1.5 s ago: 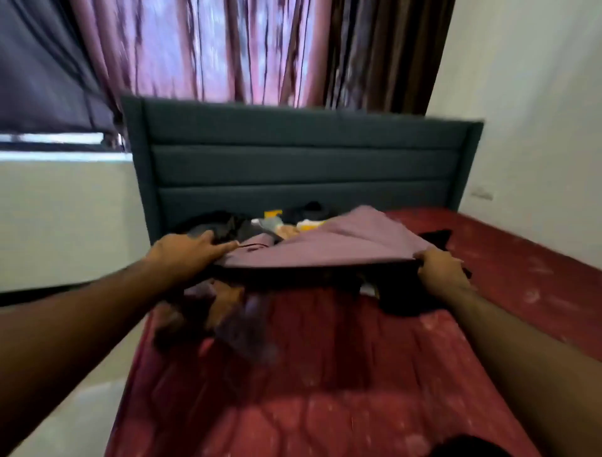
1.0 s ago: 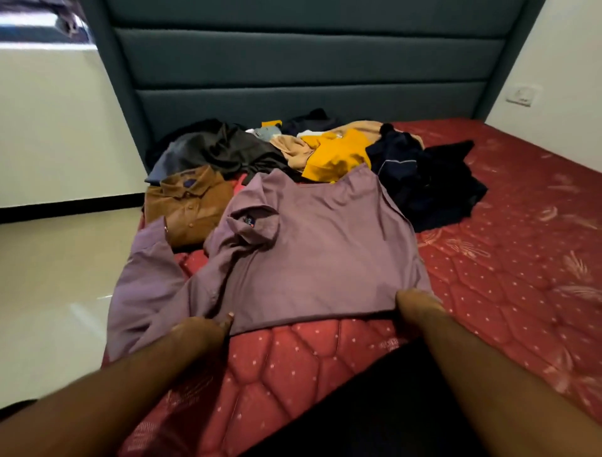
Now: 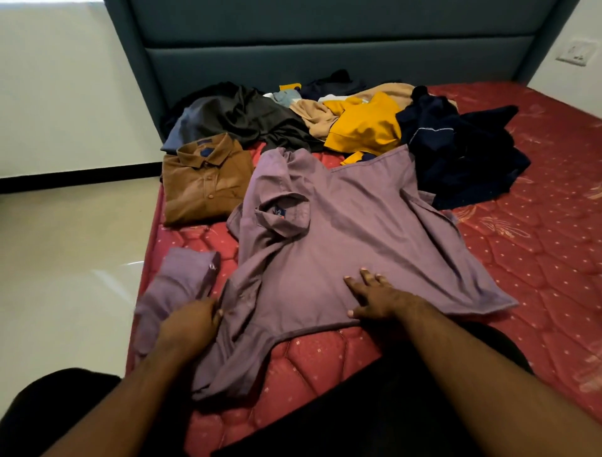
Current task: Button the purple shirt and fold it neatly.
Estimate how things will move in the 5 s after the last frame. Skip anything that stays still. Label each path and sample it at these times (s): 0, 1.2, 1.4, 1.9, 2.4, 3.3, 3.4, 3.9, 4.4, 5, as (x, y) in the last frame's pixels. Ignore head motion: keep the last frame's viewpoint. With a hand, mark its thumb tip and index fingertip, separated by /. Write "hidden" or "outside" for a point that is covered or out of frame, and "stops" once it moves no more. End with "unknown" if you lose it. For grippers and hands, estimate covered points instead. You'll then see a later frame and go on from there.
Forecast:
purple shirt: (339, 247) (301, 248) (304, 249) (303, 266) (306, 253) (324, 236) (319, 238) (316, 235) (320, 239) (319, 233)
left hand: (224, 309)/(213, 303) (167, 276)/(152, 273) (190, 318)/(189, 275) (220, 304)/(213, 281) (328, 275)/(317, 251) (368, 261)/(357, 243) (368, 261)/(357, 241) (365, 261)/(353, 245) (366, 260)/(356, 241) (360, 237)/(351, 219)
right hand: (348, 316)/(346, 276) (340, 328)/(318, 290) (331, 313)/(315, 294) (328, 313)/(330, 295) (444, 271)/(457, 263) (434, 220)/(452, 205) (431, 217)/(447, 206) (424, 214)/(422, 215) (454, 214)/(452, 216) (387, 215)/(381, 207)

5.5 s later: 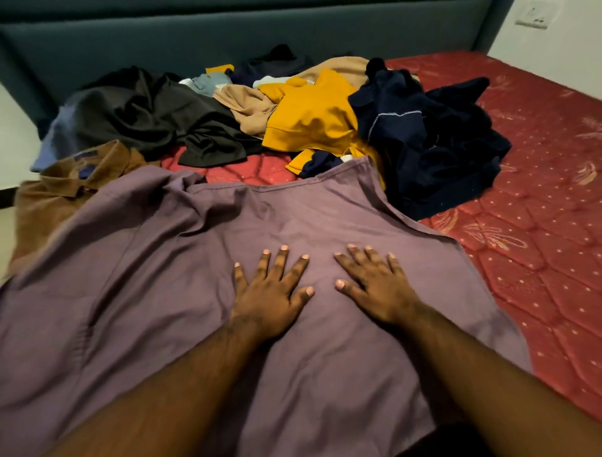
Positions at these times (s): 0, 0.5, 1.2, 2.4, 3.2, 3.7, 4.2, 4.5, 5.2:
purple shirt: (254, 292) (236, 289) (234, 304) (204, 369) (204, 349) (237, 351) (242, 291) (249, 295) (213, 338)
left hand: (312, 287)/(305, 253) (157, 204)/(154, 162) (196, 293)/(186, 261) outside/(162, 448) outside outside (191, 343)/(191, 336) (206, 347)/(191, 334) outside
right hand: (339, 279)/(340, 249) (272, 234)/(273, 215) (270, 282)/(281, 251) (474, 412)/(462, 401) (508, 413)/(500, 397) (523, 343)/(517, 352) (456, 282)/(464, 278) (480, 282)/(495, 287) (208, 385)/(207, 360)

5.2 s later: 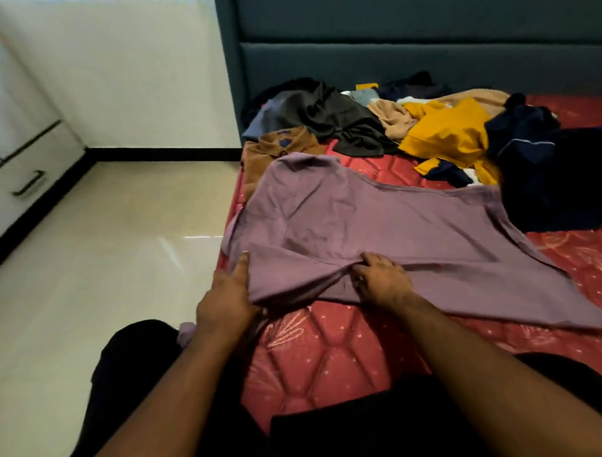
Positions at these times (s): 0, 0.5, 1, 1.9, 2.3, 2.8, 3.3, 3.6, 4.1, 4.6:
purple shirt: (376, 245) (368, 239) (369, 242) (377, 243) (371, 238) (374, 242) (371, 243) (363, 245) (356, 237) (366, 244)
left hand: (271, 308)/(245, 248) (235, 199)/(235, 202) (240, 268)/(232, 273) (344, 295)/(356, 273) (406, 295)/(403, 267) (363, 300)/(356, 270) (280, 257)/(259, 232) (288, 241)/(275, 222) (286, 242)/(274, 226) (286, 240)/(273, 219)
right hand: (355, 279)/(352, 269) (330, 277)/(337, 250) (308, 297)/(310, 266) (401, 290)/(411, 260) (498, 287)/(503, 257) (519, 283)/(530, 270) (386, 223)/(389, 230) (348, 177)/(338, 165) (381, 128)/(372, 126) (404, 202)/(402, 173)

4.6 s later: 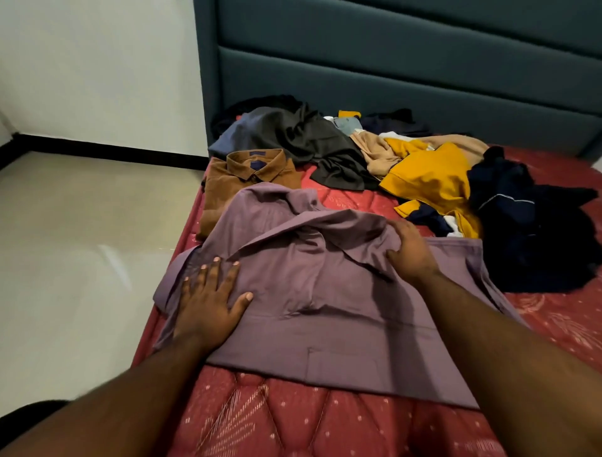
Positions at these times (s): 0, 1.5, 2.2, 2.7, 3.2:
left hand: (247, 292)/(234, 261) (219, 344)/(241, 303) (251, 355)/(264, 335) (268, 357)/(271, 343) (275, 368)/(277, 352)
right hand: (387, 254)/(388, 221) (485, 347)/(505, 350) (533, 361)/(540, 366) unknown

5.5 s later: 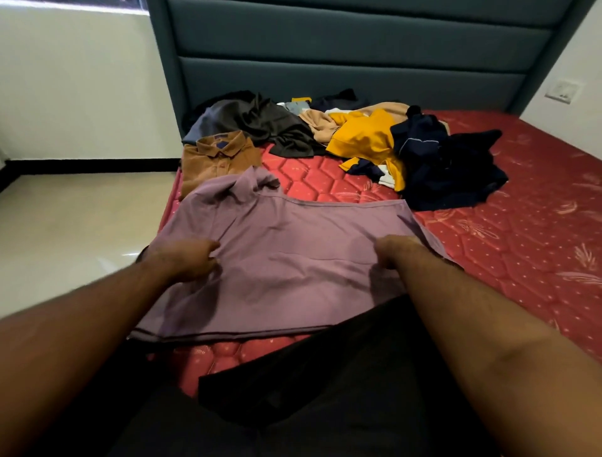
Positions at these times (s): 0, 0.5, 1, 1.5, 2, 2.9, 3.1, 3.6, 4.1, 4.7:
purple shirt: (296, 264) (316, 258) (306, 262) (309, 258) (308, 263) (290, 281) (277, 283) (270, 274) (297, 271) (299, 275)
left hand: (220, 260)/(219, 245) (315, 233)/(307, 218) (300, 211)/(294, 197) (294, 190)/(282, 191) (281, 215)/(282, 214) (198, 245)/(200, 215) (196, 241)/(191, 207) (188, 244)/(188, 225) (174, 240)/(163, 223) (231, 231)/(234, 226)
right hand: (379, 264)/(379, 252) (396, 237)/(401, 226) (395, 208)/(392, 197) (408, 192)/(407, 188) (425, 223)/(416, 218) (337, 223)/(323, 211) (291, 218)/(274, 184) (244, 224)/(237, 209) (228, 254)/(236, 224) (323, 249)/(320, 245)

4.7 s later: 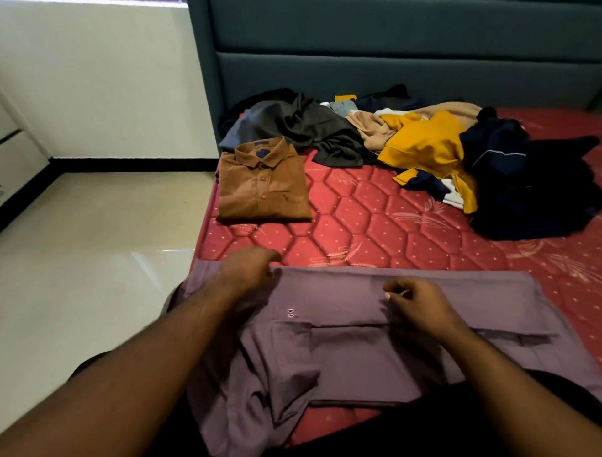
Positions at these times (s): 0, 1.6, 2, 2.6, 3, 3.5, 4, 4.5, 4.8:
purple shirt: (357, 330) (364, 330) (372, 326) (372, 328) (364, 328) (364, 333) (362, 338) (367, 349) (367, 330)
left hand: (276, 269)/(278, 261) (387, 266)/(379, 266) (407, 267)/(400, 268) (412, 273)/(413, 259) (373, 282)/(366, 253) (247, 314)/(249, 304) (282, 331)/(279, 329) (320, 307)/(314, 296) (302, 365)/(285, 356)
right hand: (387, 297)/(383, 291) (516, 265)/(532, 269) (521, 260)/(527, 265) (487, 259)/(493, 247) (413, 271)/(417, 250) (290, 348)/(308, 334) (322, 352)/(332, 300) (362, 302)/(366, 298) (399, 331)/(409, 298)

